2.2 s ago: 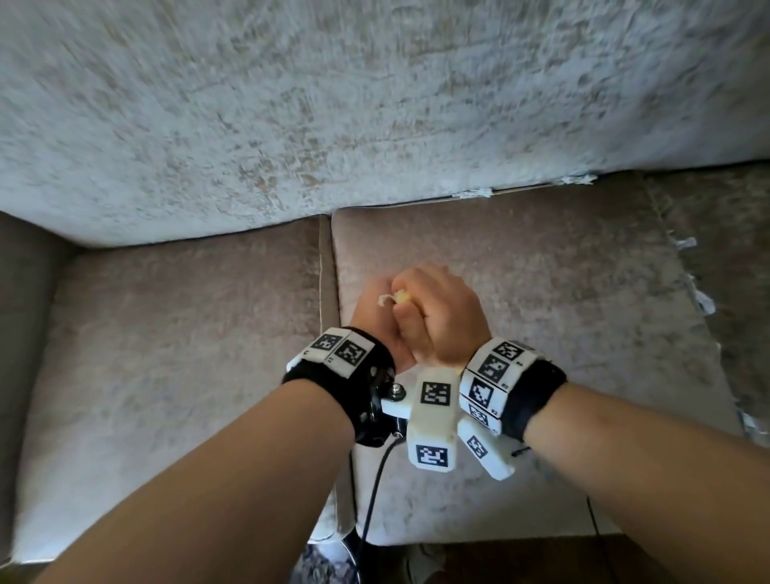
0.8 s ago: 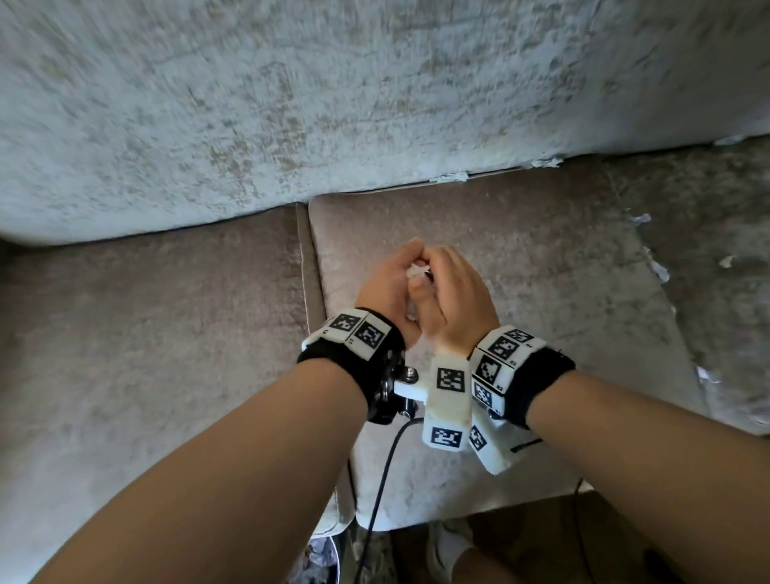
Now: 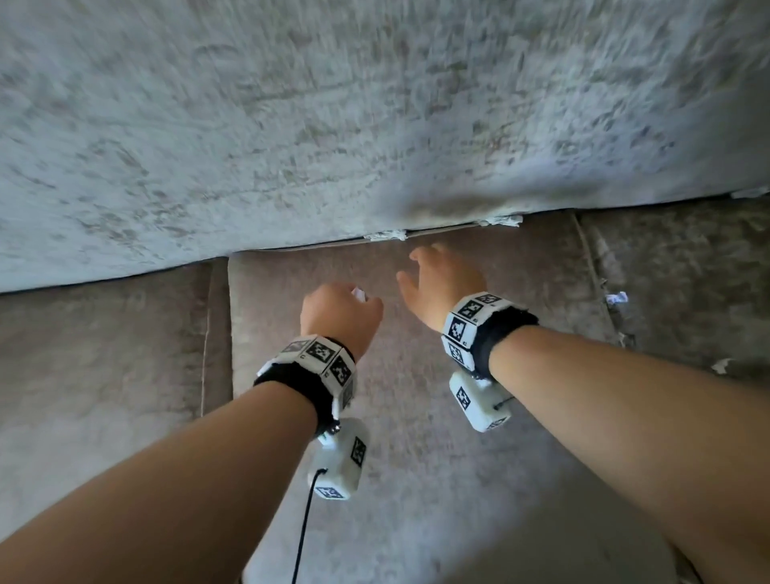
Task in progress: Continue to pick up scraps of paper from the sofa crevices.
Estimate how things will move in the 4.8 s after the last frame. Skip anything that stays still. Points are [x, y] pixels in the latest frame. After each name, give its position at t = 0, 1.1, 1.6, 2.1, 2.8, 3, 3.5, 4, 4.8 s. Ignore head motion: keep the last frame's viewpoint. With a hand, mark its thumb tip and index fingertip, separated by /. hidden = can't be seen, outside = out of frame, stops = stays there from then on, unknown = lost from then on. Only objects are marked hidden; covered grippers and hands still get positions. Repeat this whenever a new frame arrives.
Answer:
bunch of crumpled paper scraps: [359, 294] [369, 254] [425, 279] [433, 276] [548, 292] [560, 301] [571, 314] [587, 341] [588, 348]
white paper scrap: [386, 235] [393, 298] [432, 322] [436, 321] [525, 339] [536, 347] [542, 360] [553, 383] [556, 390]
small crumpled paper scrap: [616, 297] [616, 297] [616, 297] [616, 297] [616, 297] [606, 299] [650, 287] hidden hidden
crumpled white paper scrap: [635, 366] [635, 366] [635, 366] [635, 366] [635, 366] [635, 366] [635, 366] [638, 359] [647, 346]
left hand: [369, 298]/[364, 314] [391, 259]/[401, 245] [441, 284]/[456, 267] [449, 281]/[463, 276] [570, 299]/[572, 304] [581, 307]/[588, 309] [593, 324]/[600, 328] [606, 356]/[605, 366] [609, 362]/[607, 374]
right hand: [400, 270]/[414, 252] [506, 256]/[488, 252] [470, 218]/[514, 216] [510, 213]/[511, 225] [619, 302]/[613, 269] [617, 299]/[600, 274] [643, 294]/[659, 307] [634, 361]/[623, 324] [641, 348]/[649, 359]

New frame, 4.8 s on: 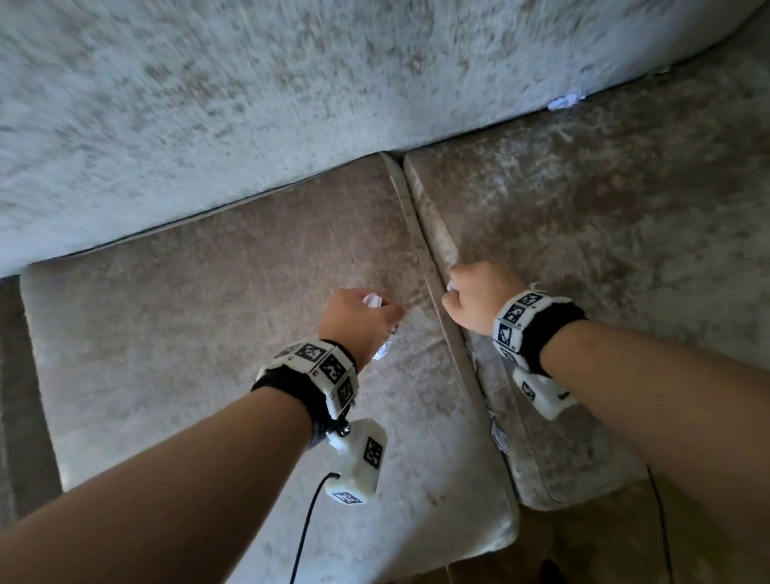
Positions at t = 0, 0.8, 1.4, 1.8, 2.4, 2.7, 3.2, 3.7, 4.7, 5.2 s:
bunch of crumpled paper scraps: [373, 301] [434, 356] [417, 355] [413, 365] [412, 367] [420, 364] [433, 379] [415, 377] [432, 394] [455, 410]
crumpled white paper scrap: [451, 285] [491, 311] [516, 297] hidden hidden hidden [483, 351] [479, 351] hidden hidden
crumpled paper scrap: [498, 436] [498, 436] [498, 436] [498, 436] [498, 436] [498, 436] [498, 436] [498, 436] [498, 436] [509, 408]
coin: hidden hidden [439, 312] [436, 323] [434, 327] [441, 323] [451, 338] [434, 337] [454, 350] [476, 364]
wad of crumpled paper scraps: hidden [488, 312] [517, 305] [521, 299] [529, 290] [532, 285] [530, 306] [495, 340] hidden hidden
left hand: [395, 311]/[396, 324] [478, 322]/[459, 323] [434, 322]/[436, 321] [434, 333]/[439, 337] [428, 337]/[430, 338] [437, 332]/[438, 334] [458, 349]/[454, 350] [434, 346]/[435, 346] [450, 362]/[453, 367] [480, 379]/[481, 382]
right hand: [451, 288]/[460, 298] [473, 297]/[480, 310] [508, 300]/[493, 300] [479, 334]/[478, 338] [473, 351]/[469, 346] [531, 287]/[527, 257] [530, 302]/[534, 299] [490, 340]/[484, 341] [495, 377]/[498, 383] [505, 427]/[494, 418]

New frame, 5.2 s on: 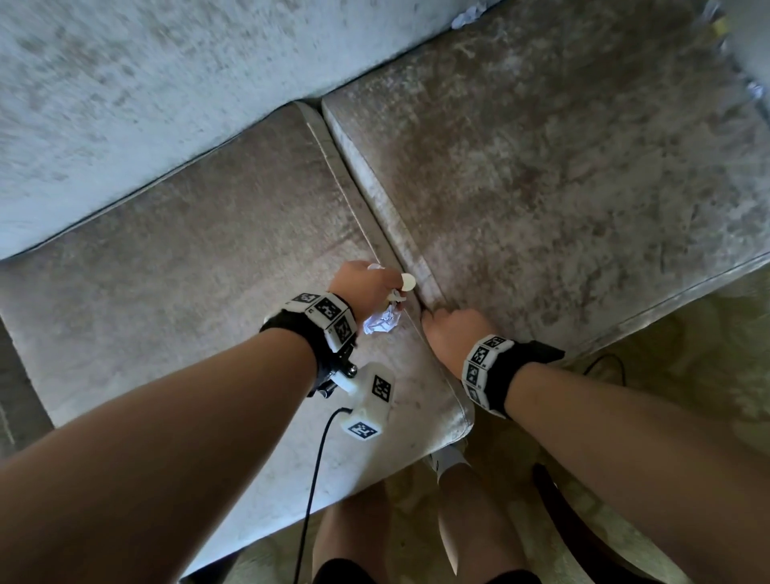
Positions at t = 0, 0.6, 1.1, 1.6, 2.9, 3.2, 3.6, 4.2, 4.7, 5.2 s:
bunch of crumpled paper scraps: [383, 319] [391, 315] [389, 228] [502, 120] [475, 63] [505, 77] [576, 58] [571, 46] [529, 58] [560, 27]
crumpled paper scrap: [444, 315] [450, 281] hidden hidden hidden hidden hidden hidden hidden hidden
coin: [408, 282] [413, 276] [414, 179] [508, 74] [481, 25] [517, 38] [593, 16] [574, 6] [529, 23] outside
coin: hidden hidden outside outside outside outside outside outside outside [570, 2]
wad of crumpled paper scraps: hidden [450, 281] [488, 140] [568, 60] hidden hidden [667, 54] hidden hidden [603, 6]
left hand: [401, 288]/[402, 290] [405, 286]/[409, 287] [404, 191]/[410, 193] [517, 74]/[505, 89] [481, 30]/[488, 30] [513, 42]/[518, 43] [584, 20]/[593, 23] [562, 19]/[578, 3] [521, 34]/[533, 21] outside
right hand: [447, 336]/[440, 332] [443, 290]/[457, 297] [476, 167]/[478, 177] [547, 26]/[536, 43] outside/[501, 25] [585, 29]/[600, 32] [652, 13]/[637, 36] outside outside outside

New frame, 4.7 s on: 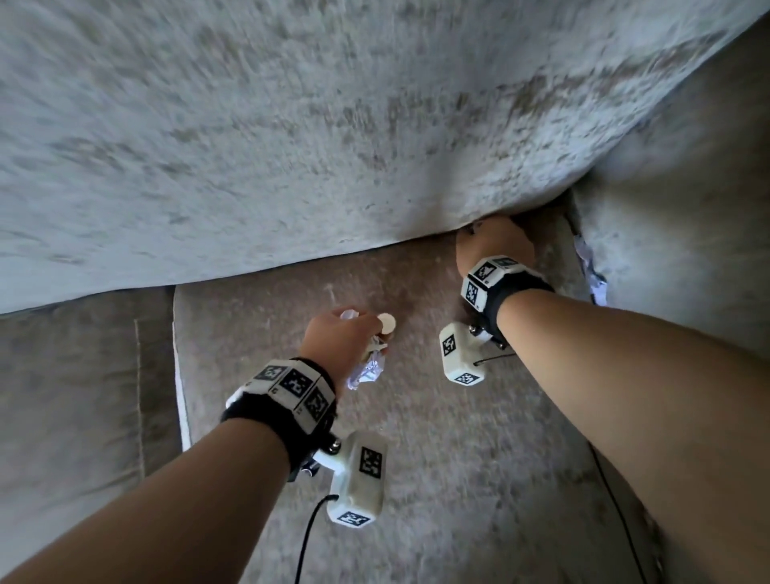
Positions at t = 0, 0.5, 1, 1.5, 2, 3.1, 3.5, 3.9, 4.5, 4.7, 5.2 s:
bunch of crumpled paper scraps: [368, 366] [385, 377] [409, 425] [430, 447] [429, 433] [449, 375] [440, 384] [464, 438] [468, 436] [465, 434] [441, 423]
coin: [385, 323] [408, 332] [429, 352] [450, 373] [471, 395] [486, 341] [481, 346] [514, 404] [513, 406] [507, 404] [481, 391]
coin: [465, 262] [449, 299] [453, 387] hidden hidden hidden hidden hidden hidden hidden hidden
wad of crumpled paper scraps: hidden [456, 349] [477, 390] [493, 408] [551, 446] hidden hidden [625, 367] [617, 343] [615, 337] hidden
left hand: [376, 326]/[385, 327] [405, 336]/[414, 340] [438, 383]/[441, 385] [477, 405]/[475, 409] [469, 389]/[473, 396] [481, 336]/[488, 340] [479, 344]/[482, 349] [515, 397]/[512, 403] [509, 403]/[495, 402] [502, 398]/[498, 402] [478, 387]/[476, 390]
right hand: [468, 223]/[473, 242] [428, 305]/[427, 330] [441, 421]/[465, 434] [452, 436]/[502, 447] [528, 423]/[557, 440] [586, 269]/[581, 263] [562, 280]/[590, 289] [615, 342]/[599, 355] [631, 389]/[625, 333] [605, 338]/[614, 341] [615, 362]/[604, 358]

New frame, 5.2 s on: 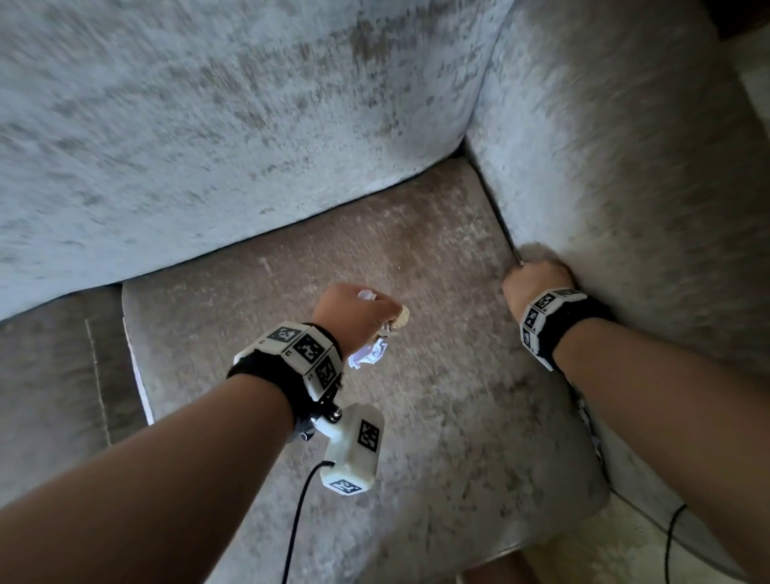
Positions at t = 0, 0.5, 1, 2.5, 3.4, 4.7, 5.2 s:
bunch of crumpled paper scraps: [369, 350] [335, 382] [334, 406] [515, 409] [493, 435] [433, 417] [414, 397]
coin: [401, 317] [367, 345] [368, 369] [546, 365] hidden hidden hidden
wad of crumpled paper scraps: hidden hidden hidden [592, 426] [588, 453] hidden hidden
crumpled paper scrap: hidden hidden hidden [585, 362] [585, 362] [563, 345] hidden
left hand: [397, 313]/[396, 317] [361, 343]/[362, 349] [368, 366]/[368, 371] [541, 362]/[551, 380] [515, 395]/[525, 421] [455, 378]/[468, 389] [436, 363]/[449, 368]
right hand: [526, 280]/[522, 281] [522, 282]/[528, 281] [527, 320]/[532, 323] [551, 406]/[555, 409] [589, 449]/[570, 459] [530, 358]/[556, 350] [519, 371]/[526, 354]

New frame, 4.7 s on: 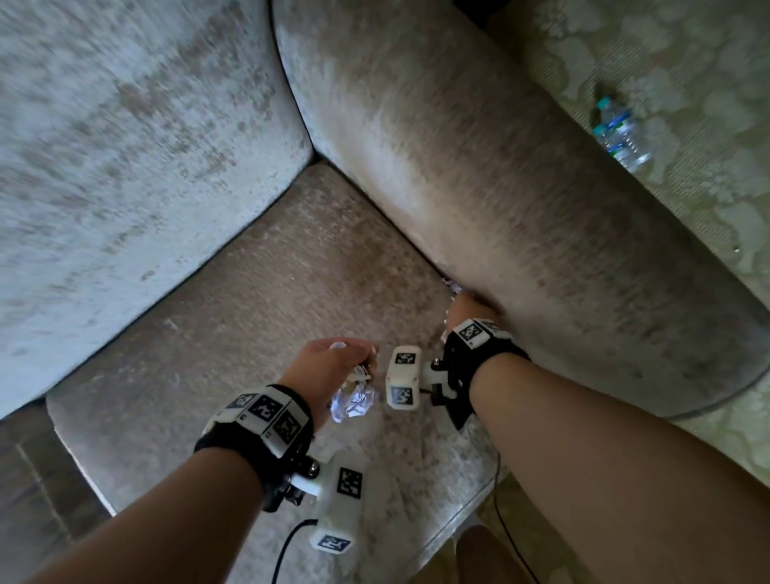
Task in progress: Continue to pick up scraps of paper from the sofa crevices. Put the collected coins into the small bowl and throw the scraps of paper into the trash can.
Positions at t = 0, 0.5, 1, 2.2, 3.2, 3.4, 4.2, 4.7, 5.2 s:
bunch of crumpled paper scraps: [353, 396] [331, 386] [287, 375] outside outside outside outside outside outside
wad of crumpled paper scraps: hidden hidden hidden [77, 573] outside outside outside outside outside
small yellow scrap: hidden hidden hidden [97, 558] outside outside outside outside outside
left hand: [363, 354]/[374, 358] [343, 348]/[354, 347] [299, 336]/[308, 339] outside outside outside outside outside outside
right hand: [442, 311]/[466, 295] [425, 325]/[432, 309] [419, 325]/[430, 313] outside/[88, 571] outside outside outside outside outside

